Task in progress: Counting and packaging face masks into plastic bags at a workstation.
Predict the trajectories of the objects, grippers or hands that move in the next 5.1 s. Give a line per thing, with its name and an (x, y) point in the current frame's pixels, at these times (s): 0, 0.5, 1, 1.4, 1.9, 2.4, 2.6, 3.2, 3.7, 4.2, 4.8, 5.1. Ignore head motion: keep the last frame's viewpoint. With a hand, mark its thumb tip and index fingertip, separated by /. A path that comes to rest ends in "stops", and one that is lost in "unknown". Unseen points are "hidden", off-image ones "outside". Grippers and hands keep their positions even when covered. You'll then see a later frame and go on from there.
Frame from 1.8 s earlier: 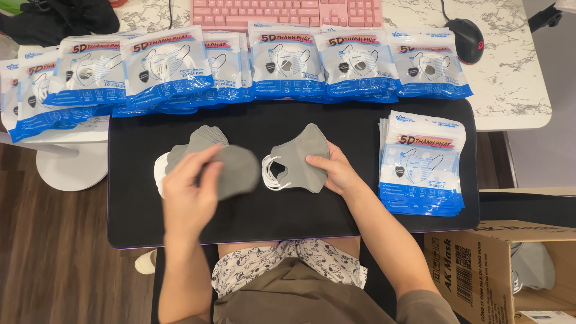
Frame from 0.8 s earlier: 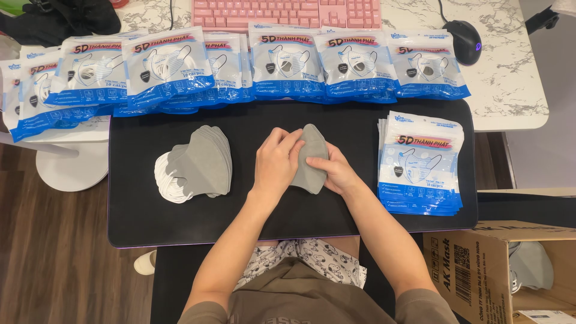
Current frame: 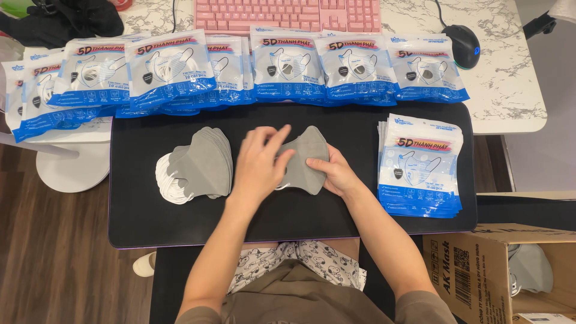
stack of grey face masks: (303, 162) (299, 162) (299, 162) (298, 162) (299, 161) (307, 165) (309, 163) (308, 163) (292, 160) (298, 163) (296, 157) (346, 152)
blue and white plastic mask bag: (421, 164) (421, 164) (421, 164) (421, 164) (421, 164) (421, 164) (421, 164) (421, 164) (421, 164) (423, 167) (387, 165) (316, 180)
grey face mask: (202, 166) (202, 166) (202, 166) (202, 164) (201, 165) (307, 163) (310, 161) (309, 161) hidden hidden hidden hidden
left hand: (292, 151)/(288, 129) (197, 151)/(191, 136) (199, 151)/(190, 142) (193, 151)/(189, 142) (188, 152)/(188, 154) (300, 145)/(301, 138) (299, 142)/(300, 134) (300, 142)/(301, 136) (363, 157)/(363, 143) (389, 169)/(386, 159) (352, 163)/(368, 157) (287, 159)/(295, 154)
right hand: (305, 159)/(304, 148) (304, 159)/(304, 148) (305, 159)/(304, 147) (305, 160)/(305, 147) (305, 160)/(304, 147) (306, 159)/(305, 147) (310, 154)/(306, 146) (304, 160)/(302, 146) (306, 159)/(309, 152) (305, 159)/(304, 148) (313, 159)/(316, 152) (338, 168)/(334, 163)

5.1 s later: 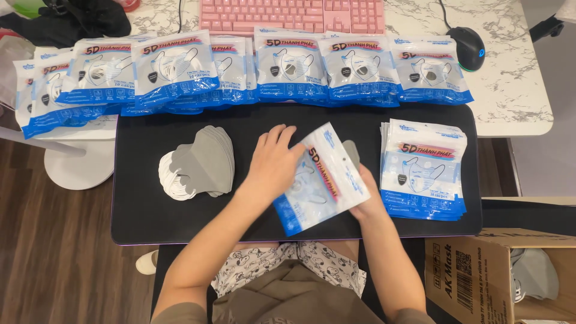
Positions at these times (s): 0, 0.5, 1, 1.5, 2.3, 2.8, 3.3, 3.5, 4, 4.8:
stack of grey face masks: (349, 153) (331, 183) (331, 190) (319, 195) (318, 191) hidden hidden hidden hidden hidden
blue and white plastic mask bag: (319, 180) (283, 180) (273, 175) (273, 174) (297, 187) (292, 178) (307, 190) (302, 196) (295, 197) (293, 196)
left hand: (289, 159)/(298, 154) (323, 189)/(319, 173) (302, 189)/(307, 187) (306, 205)/(312, 180) (318, 227)/(340, 201) (308, 211)/(315, 188) (320, 242)/(324, 193) (300, 214)/(300, 191) (282, 181)/(285, 183) (266, 168)/(269, 165)
right hand: (340, 169)/(336, 164) (319, 188)/(320, 180) (327, 190)/(327, 191) (308, 205)/(317, 194) (316, 190)/(321, 194) (311, 191)/(317, 188) (309, 205)/(314, 192) (305, 214)/(309, 196) (327, 174)/(345, 149) (329, 164)/(328, 165)

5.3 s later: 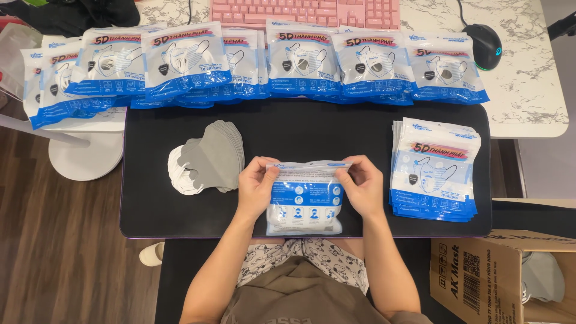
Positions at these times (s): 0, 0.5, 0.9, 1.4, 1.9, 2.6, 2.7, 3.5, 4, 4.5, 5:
blue and white plastic mask bag: (306, 198) (303, 204) (303, 204) (302, 207) (300, 208) (305, 210) (306, 211) (310, 94) (291, 61) stops
left hand: (277, 165)/(279, 170) (282, 170)/(283, 174) (284, 170)/(284, 173) (283, 169)/(284, 172) (285, 170)/(286, 173) (291, 176)/(291, 176) (294, 178)/(293, 177) (278, 120)/(304, 100) (291, 96)/(302, 66) (293, 124)/(295, 90) (216, 152)/(205, 132)
right hand: (333, 169)/(339, 165) (330, 175)/(330, 175) (321, 181)/(324, 172) (318, 175)/(319, 175) (308, 177)/(310, 176) (297, 175)/(295, 178) (299, 175)/(297, 180) (357, 166)/(369, 150) (347, 171)/(357, 155) (337, 171)/(344, 159) (313, 182)/(326, 188)

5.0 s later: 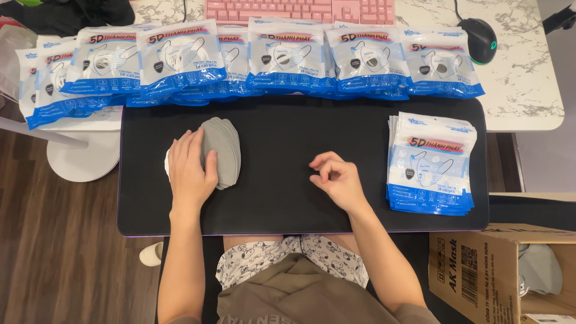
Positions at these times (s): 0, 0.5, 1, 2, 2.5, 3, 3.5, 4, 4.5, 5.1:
bunch of grey face masks: hidden (211, 156) (212, 155) (317, 162) (314, 161) (311, 162) stops
grey face mask: hidden hidden hidden (211, 155) (211, 155) (211, 155) (211, 155) (216, 162) (314, 166) (313, 166)
left hand: (214, 150)/(202, 130) (213, 150)/(195, 132) (194, 150)/(193, 137) (313, 151)/(311, 138) (213, 142)/(204, 129) (207, 144)/(194, 128) (208, 145)/(196, 134) (207, 154)/(204, 149) (308, 147)/(307, 139) (308, 150)/(310, 139)
right hand: (311, 178)/(325, 185) (309, 161)/(324, 170) (317, 153)/(319, 165) (322, 154)/(313, 144) (328, 144)/(304, 136) (325, 148)/(303, 136) (325, 149)/(300, 141) (326, 145)/(299, 140) (326, 150)/(307, 144) (314, 163)/(306, 154)

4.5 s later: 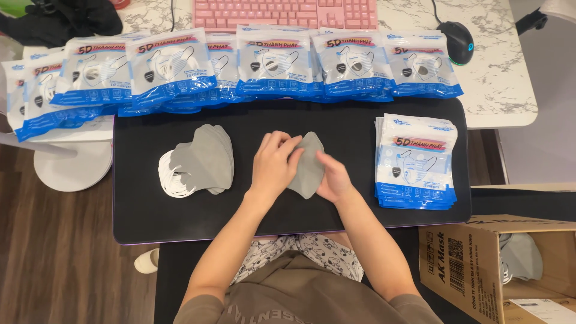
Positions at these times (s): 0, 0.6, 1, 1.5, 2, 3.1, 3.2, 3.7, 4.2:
grey face mask: (202, 160) (202, 160) (202, 160) (202, 160) (206, 157) (302, 161) (304, 160) (305, 163) hidden
left hand: (300, 148)/(299, 141) (300, 151)/(302, 141) (285, 149)/(285, 135) (202, 147)/(192, 131) (202, 147)/(192, 139) (293, 146)/(292, 137) (294, 146)/(294, 137) (296, 147)/(298, 139) (237, 139)/(231, 125)
right hand: (317, 150)/(298, 144) (306, 163)/(298, 155) (304, 158)/(296, 150) (302, 157)/(297, 152) (303, 157)/(297, 151) (314, 143)/(300, 145) (321, 137)/(299, 141) (303, 157)/(299, 152) (302, 154)/(300, 148)

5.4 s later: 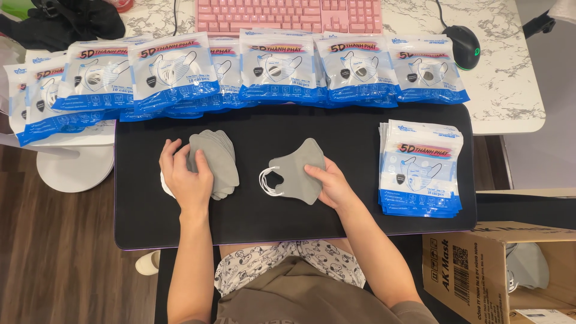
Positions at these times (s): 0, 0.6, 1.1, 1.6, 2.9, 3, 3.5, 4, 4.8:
grey face mask: (208, 167) (292, 186) (307, 172) (306, 173) hidden hidden hidden hidden hidden
grey face mask: hidden (206, 165) (206, 165) (206, 165) (206, 165) (206, 165) (207, 164) (210, 167) (308, 173)
left hand: (196, 151)/(192, 148) (290, 165)/(287, 152) (303, 151)/(301, 145) (301, 153)/(300, 146) (202, 150)/(196, 146) (200, 151)/(196, 147) (199, 150)/(195, 148) (190, 155)/(189, 154) (300, 150)/(296, 148)

